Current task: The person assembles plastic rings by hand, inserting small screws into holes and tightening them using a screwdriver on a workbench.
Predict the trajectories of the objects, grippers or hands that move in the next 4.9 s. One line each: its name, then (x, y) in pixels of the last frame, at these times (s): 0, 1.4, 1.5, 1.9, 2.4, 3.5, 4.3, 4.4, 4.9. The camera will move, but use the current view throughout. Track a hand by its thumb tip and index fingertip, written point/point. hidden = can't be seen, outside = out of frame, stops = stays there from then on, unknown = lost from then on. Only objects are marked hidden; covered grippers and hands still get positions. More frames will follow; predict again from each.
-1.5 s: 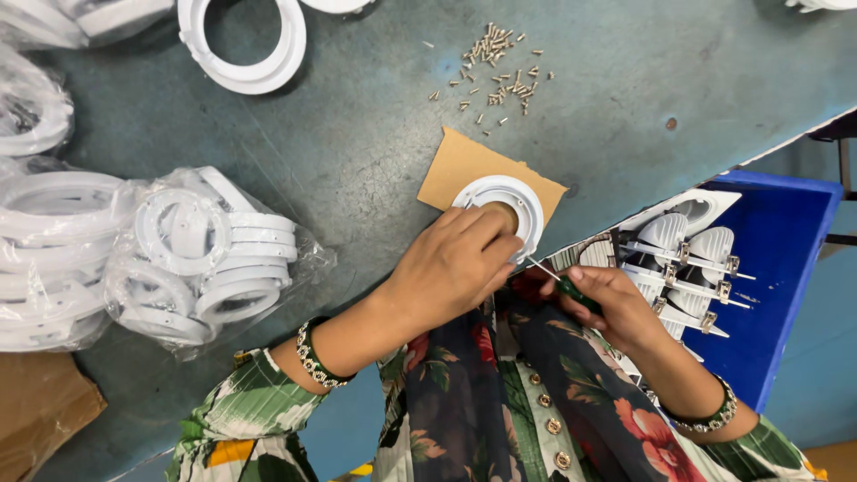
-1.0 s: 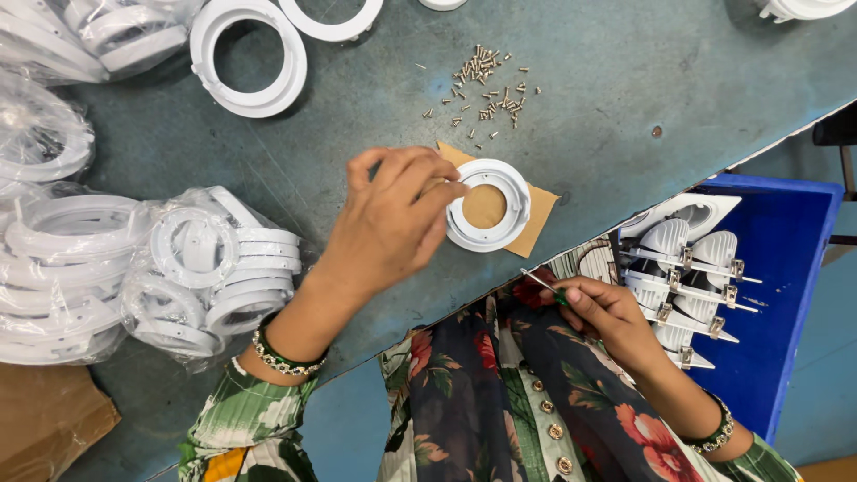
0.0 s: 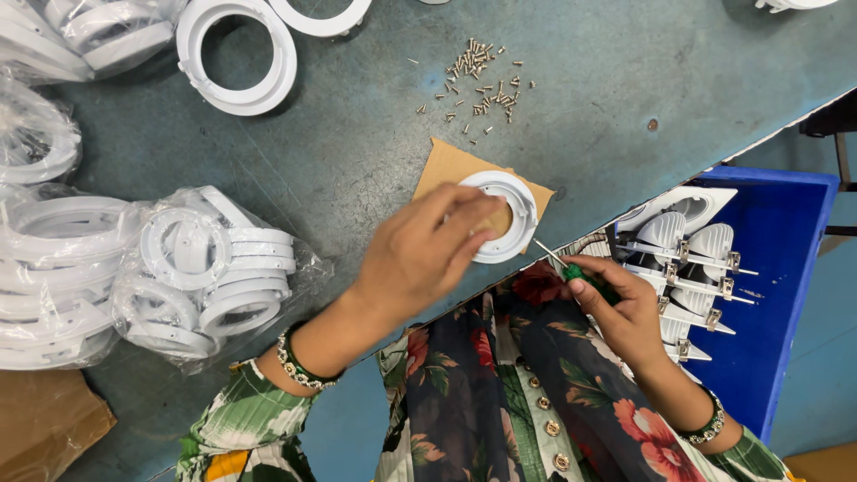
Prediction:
white plastic ring assembly: (491, 216) (489, 216) (489, 216) (486, 218) (489, 223) (491, 223) (489, 228) (490, 227) (475, 207)
green-handled screwdriver: (573, 272) (559, 277) (559, 276) (561, 273) (557, 289) (564, 283) (559, 284) (557, 286) (570, 291)
left hand: (487, 239)/(498, 201) (514, 265)/(514, 230) (514, 265)/(514, 230) (512, 266)/(513, 231) (514, 266)/(517, 237) (515, 272)/(518, 238) (516, 273)/(518, 241) (515, 274)/(518, 242) (421, 227)/(452, 205)
right hand: (574, 286)/(567, 263) (555, 285)/(564, 264) (554, 284)/(565, 264) (556, 279)/(572, 263) (566, 272)/(551, 299) (573, 280)/(557, 292) (569, 271)/(551, 292) (566, 268)/(555, 298) (582, 284)/(554, 295)

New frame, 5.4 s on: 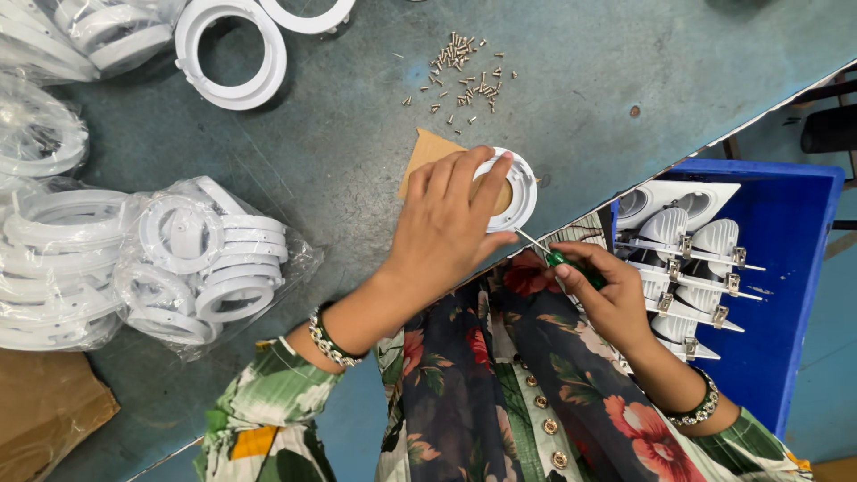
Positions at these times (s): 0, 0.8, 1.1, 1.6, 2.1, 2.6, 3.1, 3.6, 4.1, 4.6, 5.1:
white plastic ring assembly: (491, 191) (481, 194) (480, 198) (481, 203) (477, 203) (474, 203) (477, 207) (475, 208) (474, 212) (471, 211) (467, 210)
green-handled screwdriver: (556, 260) (549, 261) (550, 262) (554, 273) (546, 276) (540, 285) (545, 280) (552, 275) (542, 289) stops
left hand: (515, 245)/(508, 163) (506, 242)/(518, 195) (503, 245)/(515, 199) (514, 236)/(514, 195) (523, 189)/(506, 185) (521, 184)/(505, 181) (523, 191)/(506, 186) (520, 189)/(503, 186) (522, 190)/(502, 184) (514, 189)/(497, 186) (513, 185)/(495, 184)
right hand: (562, 270)/(555, 248) (549, 270)/(549, 256) (546, 272)/(552, 253) (544, 279)/(553, 257) (536, 284)/(539, 264) (552, 267)/(531, 295) (543, 279)/(540, 273) (555, 275)/(551, 270) (543, 274)/(529, 287) (539, 285)/(541, 268) (548, 262)/(533, 285)

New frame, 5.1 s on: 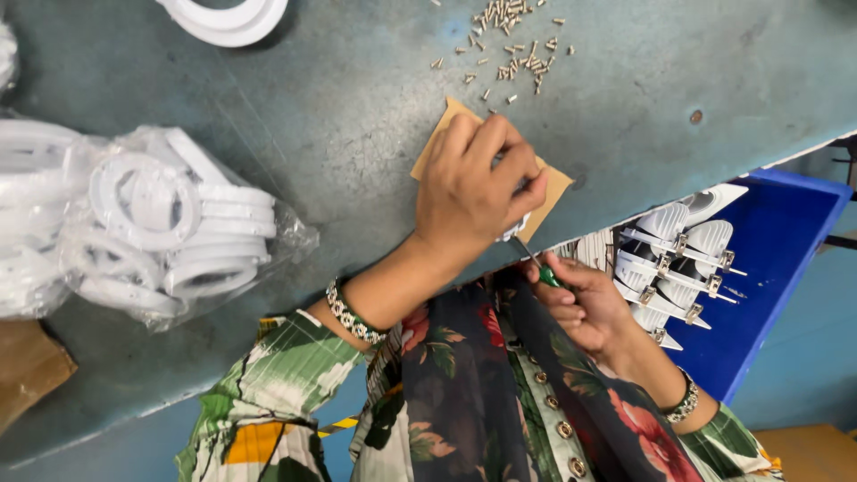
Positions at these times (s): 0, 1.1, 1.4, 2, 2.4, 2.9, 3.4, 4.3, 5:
white plastic ring assembly: (485, 195) (509, 166) (513, 167) (497, 200) (508, 187) (502, 198) (513, 199) stops
green-handled screwdriver: (546, 274) (613, 177) (604, 171) (552, 255) (609, 251) (567, 267) (559, 266) (552, 270) (568, 270)
left hand: (541, 171)/(522, 169) (449, 125)/(486, 134) (455, 131)/(488, 136) (423, 124)/(465, 108) (518, 239)/(493, 136) (539, 210)/(551, 166) (557, 187)/(542, 161) (554, 187)/(535, 160) (561, 184)/(541, 163)
right hand: (553, 250)/(534, 273) (572, 163)/(546, 146) (553, 158)/(539, 139) (524, 227)/(523, 205) (569, 270)/(576, 222) (563, 276)/(569, 253) (553, 271)/(560, 255) (567, 262)/(534, 282) (561, 284)/(556, 267)

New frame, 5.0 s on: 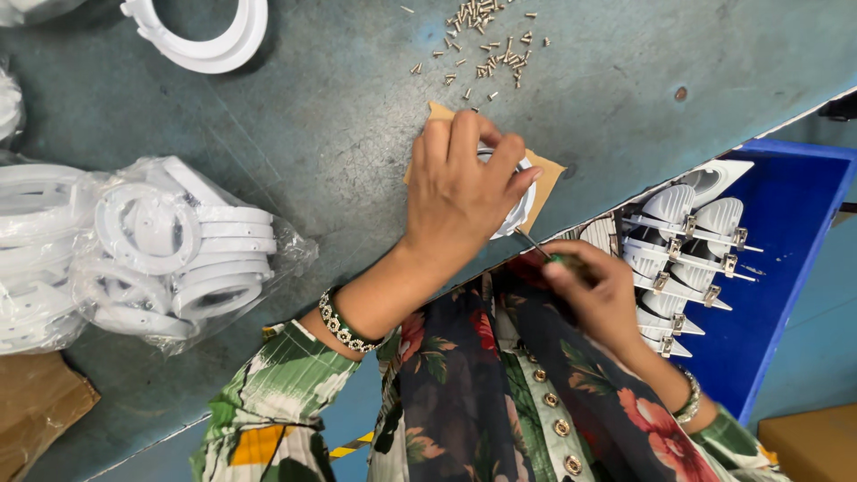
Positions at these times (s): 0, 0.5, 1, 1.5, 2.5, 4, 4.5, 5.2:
white plastic ring assembly: (487, 193) (484, 210) (483, 208) (479, 209) (480, 209) (495, 198) stops
green-handled screwdriver: (554, 261) (561, 272) (565, 273) (562, 271) (560, 271) (560, 267) (565, 258) (537, 271)
small brown cardboard piece: (483, 173) (483, 173) (483, 173) (483, 173) (483, 173) (456, 187) (465, 186) (465, 186)
left hand: (535, 173)/(512, 154) (528, 180)/(511, 169) (528, 179)/(513, 168) (525, 182)/(509, 169) (529, 189)/(514, 171) (522, 164)/(509, 148) (530, 170)/(513, 150) (543, 160)/(518, 161)
right hand: (547, 275)/(542, 259) (550, 279)/(558, 256) (557, 282)/(563, 266) (557, 275)/(559, 270) (549, 280)/(564, 266) (559, 274)/(565, 253) (561, 267)/(571, 245) (549, 271)/(527, 280)

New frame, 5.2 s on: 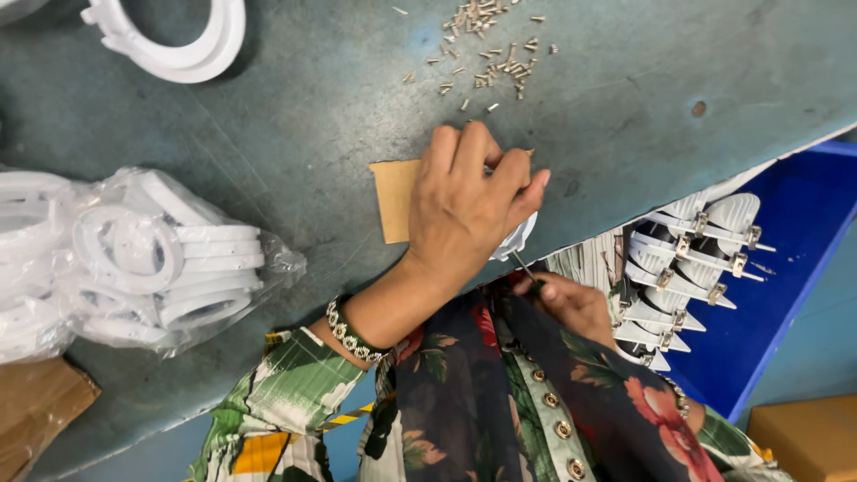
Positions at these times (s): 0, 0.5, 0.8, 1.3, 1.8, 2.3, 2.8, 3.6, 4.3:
white plastic ring assembly: (489, 213) (486, 215) (487, 216) (479, 211) (486, 249) (496, 184) (498, 167) (474, 158) (447, 214)
green-handled screwdriver: (537, 284) (556, 280) (545, 287) (559, 284) (627, 223) (588, 160) (577, 153) (553, 159) hidden
left hand: (544, 176)/(517, 177) (549, 181)/(517, 174) (547, 183)/(521, 181) (539, 175)/(515, 162) (500, 300)/(500, 261) (443, 155)/(489, 151) (473, 197)/(489, 142) (441, 168)/(447, 119) (389, 129)/(394, 75)
right hand: (548, 285)/(526, 292) (562, 292)/(553, 270) (547, 289)/(543, 270) (571, 279)/(548, 279) (584, 220)/(576, 199) (549, 169)/(525, 133) (532, 146)/(528, 115) (514, 169)/(517, 115) (465, 264)/(452, 239)

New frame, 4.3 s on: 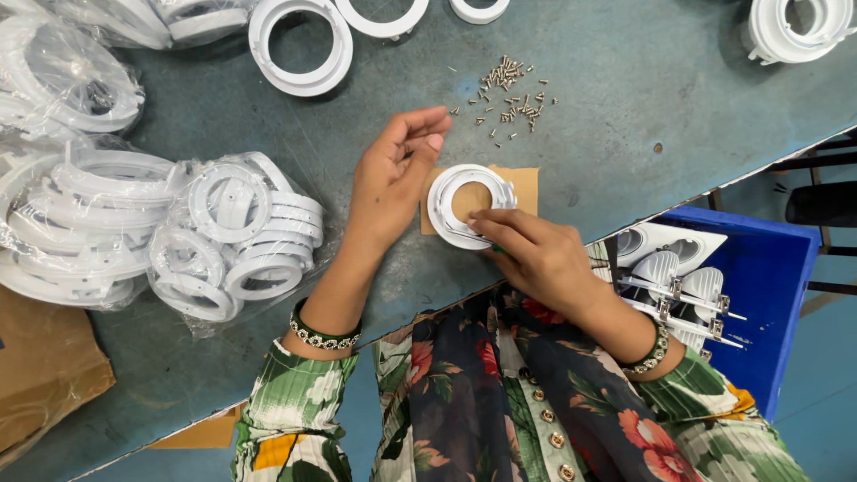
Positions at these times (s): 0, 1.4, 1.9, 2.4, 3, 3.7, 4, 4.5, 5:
white plastic ring assembly: (471, 206) (493, 210) (492, 212) (495, 215) (491, 216) (486, 216) (486, 215) (487, 213) (495, 220)
green-handled screwdriver: hidden (546, 280) (548, 280) (556, 284) (555, 300) (548, 298) (553, 287) (547, 291) (580, 314)
left hand: (438, 141)/(443, 111) (528, 209)/(519, 192) (526, 204)/(520, 190) (528, 207)/(522, 195) (525, 207)/(518, 198) (522, 204)/(512, 198) (520, 205)/(513, 197) (521, 200)/(513, 195) (497, 192)/(498, 181)
right hand: (483, 249)/(475, 222) (542, 286)/(556, 273) (547, 285)/(558, 270) (555, 287)/(557, 284) (565, 292)/(553, 297) (563, 291)/(542, 309) (546, 291)/(553, 281) (558, 283)/(536, 308) (588, 298)/(566, 334)

